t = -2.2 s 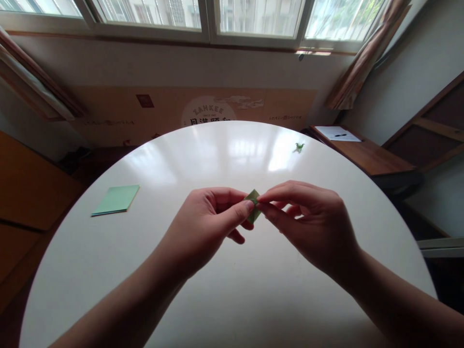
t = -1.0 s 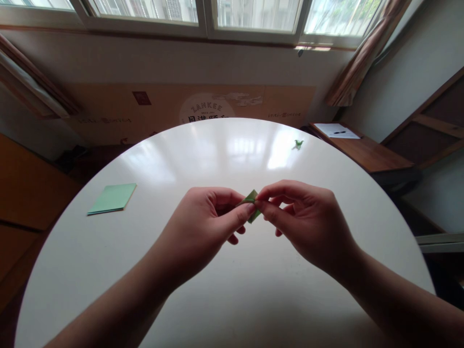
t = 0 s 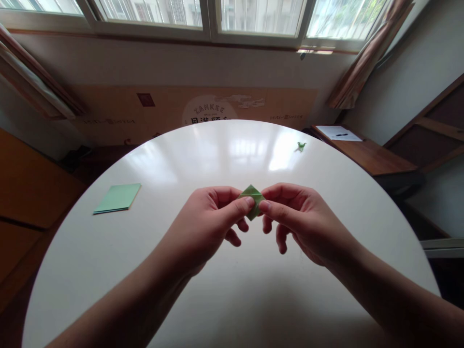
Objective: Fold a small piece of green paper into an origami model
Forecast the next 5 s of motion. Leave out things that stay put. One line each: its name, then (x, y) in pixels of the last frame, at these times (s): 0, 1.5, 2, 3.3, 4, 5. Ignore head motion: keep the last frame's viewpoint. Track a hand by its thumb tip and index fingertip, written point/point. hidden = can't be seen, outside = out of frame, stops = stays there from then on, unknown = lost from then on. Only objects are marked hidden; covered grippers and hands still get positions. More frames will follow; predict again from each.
left hand: (258, 211)/(257, 217) (263, 205)/(262, 217) (255, 199)/(253, 209) (252, 194)/(247, 206) (255, 193)/(251, 207) (251, 199)/(251, 200)
right hand: (259, 208)/(257, 206) (261, 202)/(268, 210) (257, 204)/(261, 208) (260, 210)/(260, 213) (244, 212)/(245, 220) (251, 202)/(253, 208)

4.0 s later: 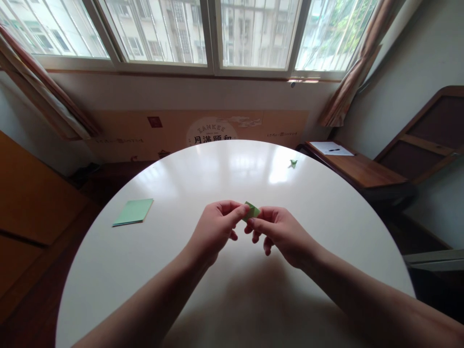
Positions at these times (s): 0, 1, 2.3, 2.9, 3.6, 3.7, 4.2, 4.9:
small folded green paper: (251, 212) (248, 213) (259, 222) (257, 220) (255, 215) (255, 217) (253, 219) (255, 229)
left hand: (253, 206)/(250, 217) (250, 211)/(250, 212) (254, 220)/(262, 218) (256, 216)/(257, 209) (254, 208)/(256, 214) (253, 209)/(256, 215) (253, 212)/(254, 218) (258, 222)/(255, 228)
right hand: (244, 221)/(245, 228) (250, 213)/(251, 218) (261, 215)/(259, 219) (260, 215)/(257, 221) (260, 211)/(260, 216) (258, 213)/(258, 217) (255, 215)/(257, 219) (254, 221)/(256, 226)

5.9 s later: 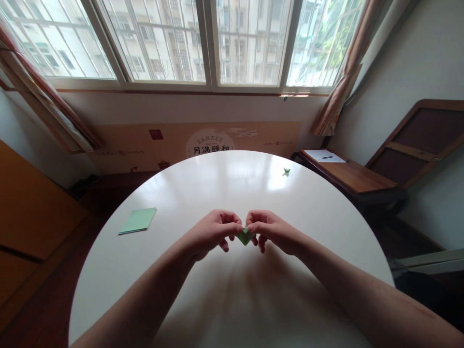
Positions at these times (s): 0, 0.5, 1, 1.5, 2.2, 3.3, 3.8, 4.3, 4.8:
small folded green paper: (245, 236) (246, 238) (244, 236) (246, 237) (244, 235) (244, 222) (242, 222) (243, 219) (245, 218)
left hand: (247, 231)/(243, 234) (247, 234)/(243, 235) (244, 232)/(240, 233) (249, 232)/(244, 234) (246, 226)/(243, 233) (242, 220)/(244, 218) (244, 217)/(243, 221) (240, 216)/(236, 216) (240, 217)/(245, 213)
right hand: (248, 232)/(250, 232) (248, 232)/(249, 232) (248, 231)/(249, 231) (251, 232)/(251, 232) (242, 228)/(246, 232) (243, 217)/(243, 221) (244, 218)/(242, 222) (245, 216)/(253, 216) (247, 216)/(250, 216)

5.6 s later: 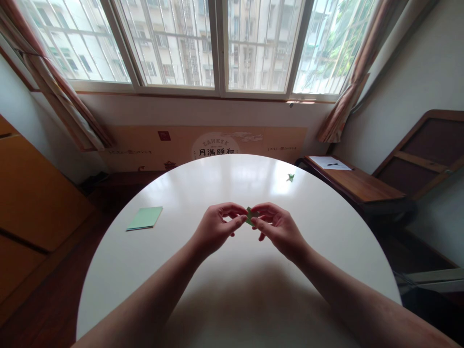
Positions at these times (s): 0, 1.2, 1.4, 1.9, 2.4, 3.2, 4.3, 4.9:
right hand: (250, 221)/(250, 215) (250, 219)/(254, 218) (251, 220)/(255, 218) (257, 219)/(255, 217) (255, 217)/(257, 215) (251, 220)/(256, 217) (251, 222)/(259, 219) (254, 219)/(261, 216)

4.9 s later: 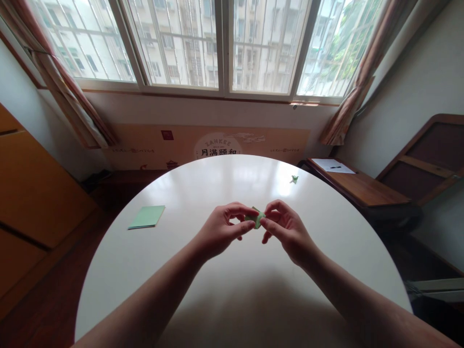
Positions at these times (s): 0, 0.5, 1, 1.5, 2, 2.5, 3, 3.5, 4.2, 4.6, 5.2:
left hand: (257, 224)/(261, 218) (257, 224)/(260, 217) (257, 223)/(261, 220) (254, 225)/(258, 227) (253, 224)/(258, 224) (250, 225)/(257, 227) (251, 224)/(258, 224) (256, 223)/(259, 220) (257, 225)/(260, 217) (259, 224)/(260, 214) (258, 222)/(258, 209)

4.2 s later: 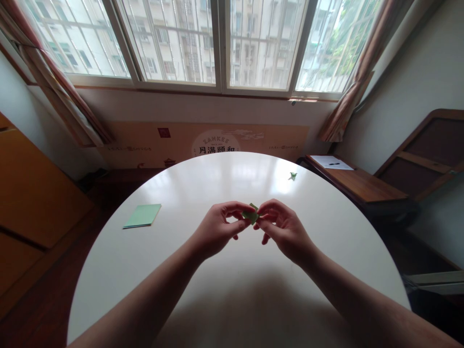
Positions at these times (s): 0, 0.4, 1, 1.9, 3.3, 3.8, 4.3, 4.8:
left hand: (253, 223)/(257, 215) (256, 223)/(257, 212) (255, 220)/(255, 206) (251, 221)/(256, 211) (249, 215)/(252, 210) (249, 214)/(249, 212) stops
right hand: (256, 223)/(259, 217) (255, 222)/(257, 218) (257, 220)/(258, 217) (255, 218)/(257, 218) (253, 221)/(254, 204) (259, 211)/(249, 209) (255, 217)/(246, 211) (255, 218)/(246, 211)

